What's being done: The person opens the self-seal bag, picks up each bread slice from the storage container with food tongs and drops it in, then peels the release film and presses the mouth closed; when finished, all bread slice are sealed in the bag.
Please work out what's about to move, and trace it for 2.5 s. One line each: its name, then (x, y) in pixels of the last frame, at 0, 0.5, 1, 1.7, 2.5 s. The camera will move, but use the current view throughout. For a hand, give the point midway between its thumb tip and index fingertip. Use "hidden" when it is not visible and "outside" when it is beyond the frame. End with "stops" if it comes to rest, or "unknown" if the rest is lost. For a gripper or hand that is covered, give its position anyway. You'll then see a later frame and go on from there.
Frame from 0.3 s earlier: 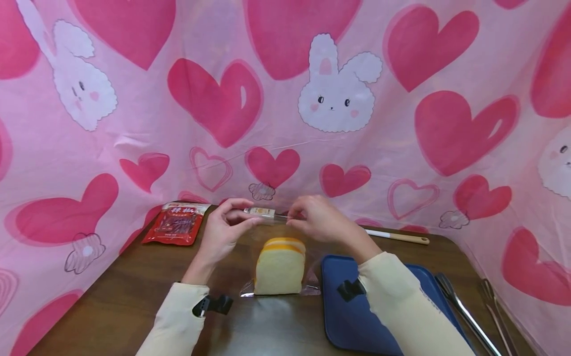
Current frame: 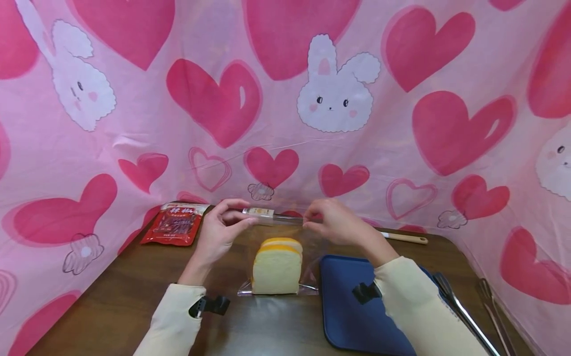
left hand: (251, 213) (247, 213) (246, 217) (250, 266) unknown
right hand: (305, 229) (327, 232) (330, 232) (325, 241) unknown

